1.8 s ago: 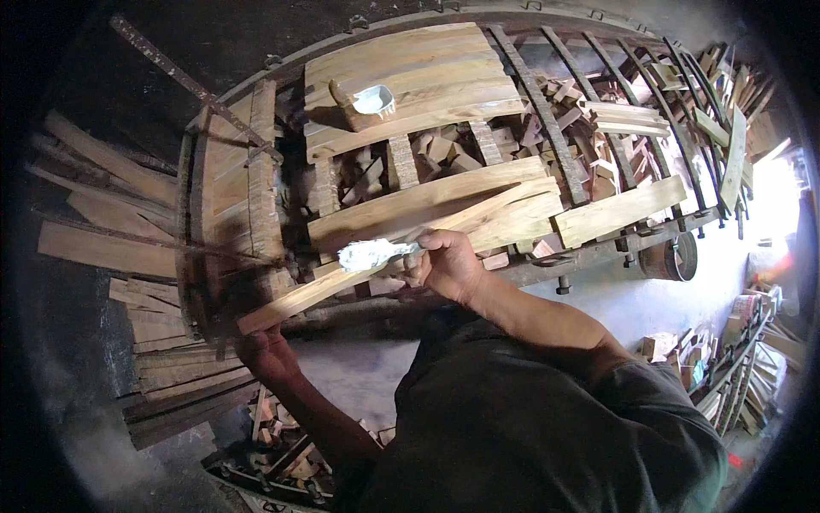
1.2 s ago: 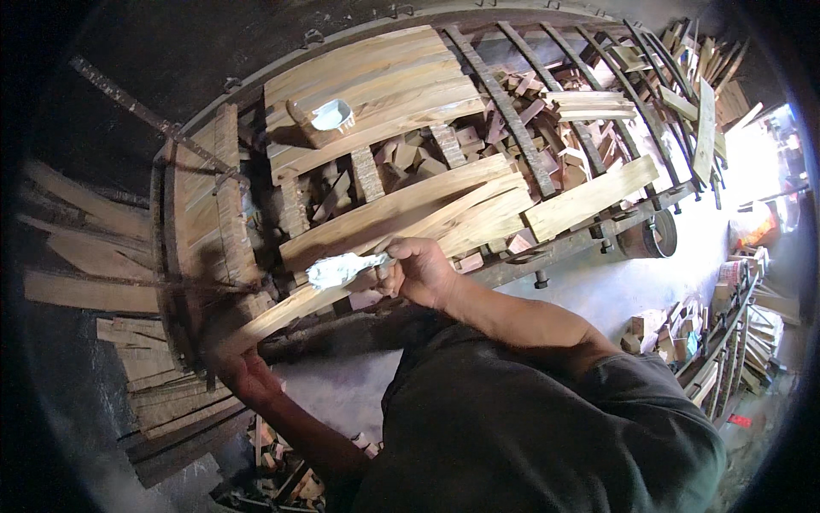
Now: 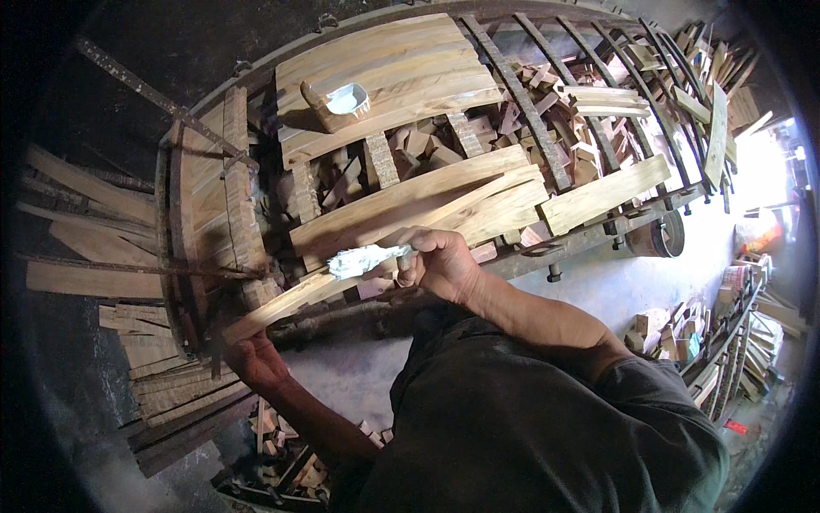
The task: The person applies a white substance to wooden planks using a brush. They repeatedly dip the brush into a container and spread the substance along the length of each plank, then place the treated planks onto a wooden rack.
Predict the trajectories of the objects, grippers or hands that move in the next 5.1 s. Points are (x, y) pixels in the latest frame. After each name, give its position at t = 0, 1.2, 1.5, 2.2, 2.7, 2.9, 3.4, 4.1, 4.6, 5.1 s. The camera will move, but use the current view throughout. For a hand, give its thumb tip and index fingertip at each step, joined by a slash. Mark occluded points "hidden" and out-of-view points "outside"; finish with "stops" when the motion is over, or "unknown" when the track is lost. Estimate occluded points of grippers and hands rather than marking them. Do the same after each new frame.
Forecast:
glue brush: (372, 258) (360, 260) (361, 257) (362, 259) (355, 264) (319, 279) (266, 316) (435, 218) (501, 185) (521, 180)
narrow wooden plank: (388, 251) (383, 250) (380, 253) (385, 250) (371, 263) (365, 267) (311, 293) (364, 258) (386, 236) (397, 224)
left hand: (243, 345)/(227, 323) (243, 351)/(227, 327) (245, 349)/(224, 323) (241, 344)/(225, 319) (255, 336)/(241, 323) (270, 312)/(257, 312) (252, 341)/(243, 312) (246, 344)/(226, 322) (219, 336)/(209, 314) (215, 337)/(201, 309)
right hand: (419, 245)/(404, 242) (410, 242)/(395, 244) (411, 241)/(392, 247) (409, 240)/(395, 243) (402, 241)/(389, 239) (364, 249)/(350, 248) (280, 301)/(276, 301) (469, 207)/(469, 209) (525, 191)/(521, 189) (536, 191)/(537, 189)

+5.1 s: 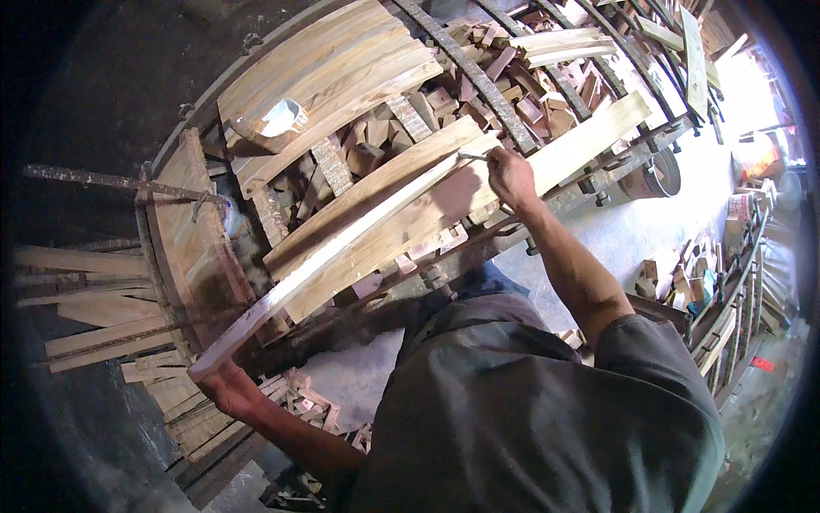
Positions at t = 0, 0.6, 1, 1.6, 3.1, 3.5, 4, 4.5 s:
glue brush: (471, 156) (307, 278) (200, 364) (221, 354) (487, 141) (447, 182) (285, 287) (204, 312)
narrow wooden plank: (348, 236) (303, 281) (346, 243) (344, 244) (360, 230) (315, 265) (308, 264) (338, 238)
left hand: (207, 383)/(193, 361) (219, 374)/(200, 352) (247, 333)/(226, 332) (246, 335)/(234, 332) (212, 381)/(202, 363) (220, 372)/(201, 349) (224, 357)/(210, 340) (234, 345)/(221, 334)
right hand: (490, 165)/(491, 162) (347, 293)/(335, 281) (217, 354)/(216, 344) (248, 344)/(247, 334) (509, 148)/(506, 143) (475, 187)/(474, 187) (316, 283)/(322, 287) (236, 293)/(236, 296)

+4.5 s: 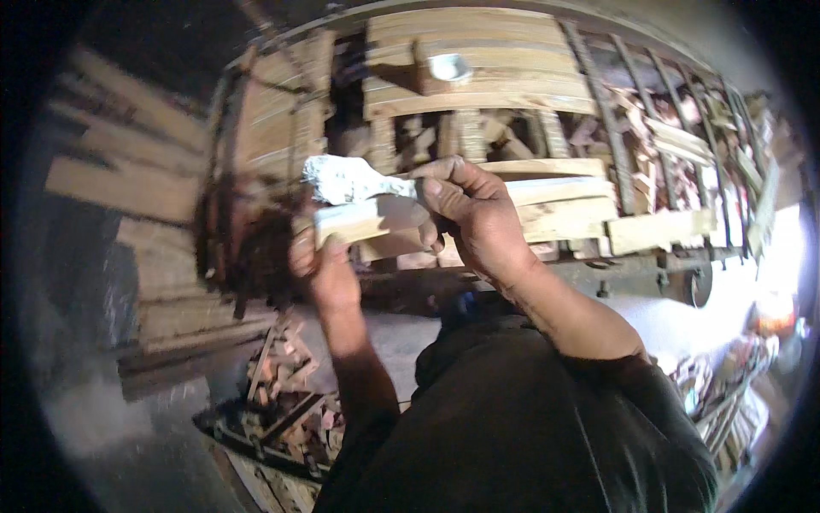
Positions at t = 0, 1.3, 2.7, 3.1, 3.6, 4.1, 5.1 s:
glue brush: (365, 182) (588, 145) (522, 80) (598, 185) (588, 190) (536, 223) (470, 65)
narrow wooden plank: (512, 195) (486, 213) (466, 222) (471, 217) (485, 213) (485, 237) (428, 223)
left hand: (327, 246)/(313, 228) (289, 292)/(275, 272) (277, 274)/(261, 253) (250, 280)/(235, 260) (263, 294)/(246, 264) (309, 341)/(278, 318) (313, 270)/(288, 257)
right hand: (433, 183)/(425, 187) (606, 153)/(604, 152) (557, 79)/(548, 81) (626, 179)/(623, 179) (614, 189)/(613, 195) (596, 207)/(592, 216) (497, 59)/(494, 58)

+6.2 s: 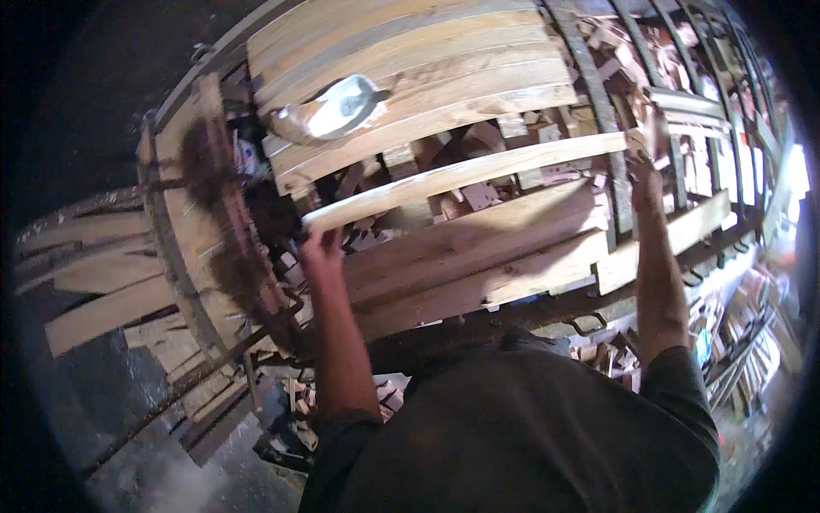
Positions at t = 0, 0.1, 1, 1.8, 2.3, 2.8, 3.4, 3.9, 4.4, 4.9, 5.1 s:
narrow wooden plank: (468, 172) (474, 163) (496, 161) (459, 161) (413, 160) (425, 154) (427, 158) (423, 158) (434, 153) stops
left hand: (328, 227)/(324, 219) (335, 210)/(335, 204) (337, 210)/(337, 207) (293, 229)/(293, 227) (316, 210)/(302, 202) (318, 205)/(294, 201) (319, 203)/(299, 199) (320, 208)/(300, 204) (316, 208)/(294, 205) (314, 209)/(296, 204) (312, 213)/(289, 212)
right hand: (631, 162)/(632, 149) (629, 151)/(630, 138) (626, 144)/(626, 140) (599, 136)/(596, 134) (575, 128)/(572, 132) (581, 120)/(580, 123) (583, 129)/(586, 123) (578, 115)/(583, 96) (573, 99)/(573, 82) (575, 89)/(570, 78) (572, 85)/(567, 73)

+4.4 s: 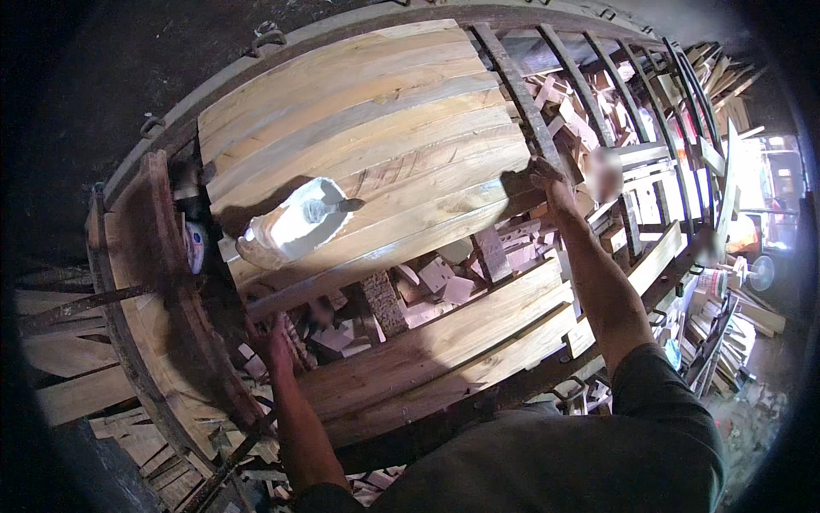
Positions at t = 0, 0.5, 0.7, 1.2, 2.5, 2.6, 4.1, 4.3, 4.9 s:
narrow wooden plank: (397, 250) (396, 253) (400, 248) (379, 261) (378, 256) (383, 260) (392, 247) stops
wide wooden plank: (442, 340) (442, 340) (442, 340) (442, 340) (442, 340) (442, 340) (423, 337) (419, 335) (419, 347)
left hand: (279, 315)/(254, 310) (276, 315)/(255, 308) (274, 318)/(249, 316) (231, 316)/(232, 310) (238, 288)/(241, 282) (235, 290)/(239, 285) (274, 383)/(263, 377) (254, 385)/(248, 378) (280, 390)/(267, 379)
right hand: (532, 178)/(531, 159) (534, 168)/(528, 156) (533, 167)/(526, 152) (537, 152)/(534, 141) (543, 154)/(536, 149) (535, 152)/(530, 146) (561, 264)/(553, 256) (564, 266)/(560, 245) (567, 290)/(561, 263)

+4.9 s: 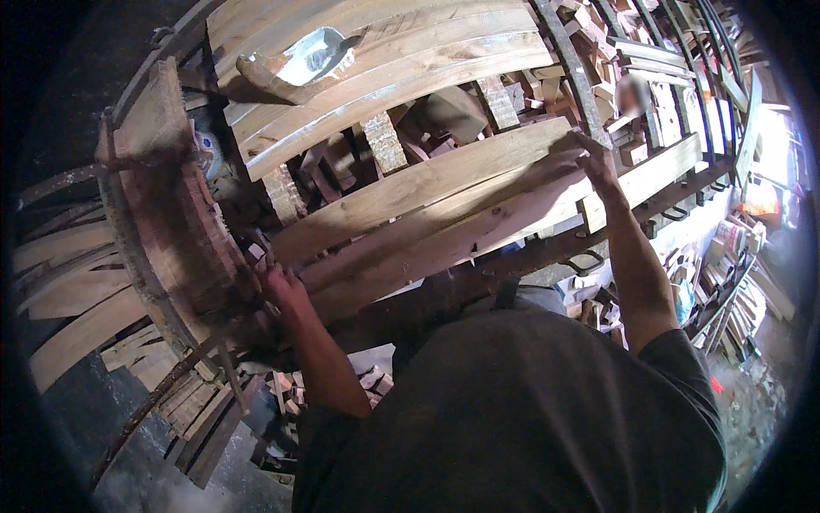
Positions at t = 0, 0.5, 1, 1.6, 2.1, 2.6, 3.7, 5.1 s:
glue brush: (333, 47) (333, 47) (333, 47) (333, 47) (333, 47) (333, 47) (333, 47) (353, 56)
wide wooden plank: (420, 183) (413, 166) (426, 159) (450, 144) stops
pale wooden plank: (436, 221) (436, 221) (436, 221) (443, 210) (443, 179) (454, 193) (418, 187) (440, 167)
cut plastic glue jug: (301, 64) (301, 64) (301, 64) (301, 64) (301, 64) (301, 64) (301, 64) (320, 78)
left hand: (282, 264)/(270, 253) (268, 237)/(244, 232) (286, 238)/(260, 235) (293, 274)/(292, 277) (224, 272)/(218, 256) (207, 272)/(200, 252) (260, 231)/(248, 233) (320, 89)/(273, 66)
right hand: (581, 159)/(576, 137) (577, 124)/(577, 103) (564, 129)/(563, 111) (581, 152)/(578, 138) (631, 142)/(621, 127) (625, 164)/(633, 144) (596, 120)/(591, 121) (605, 141)/(602, 127)

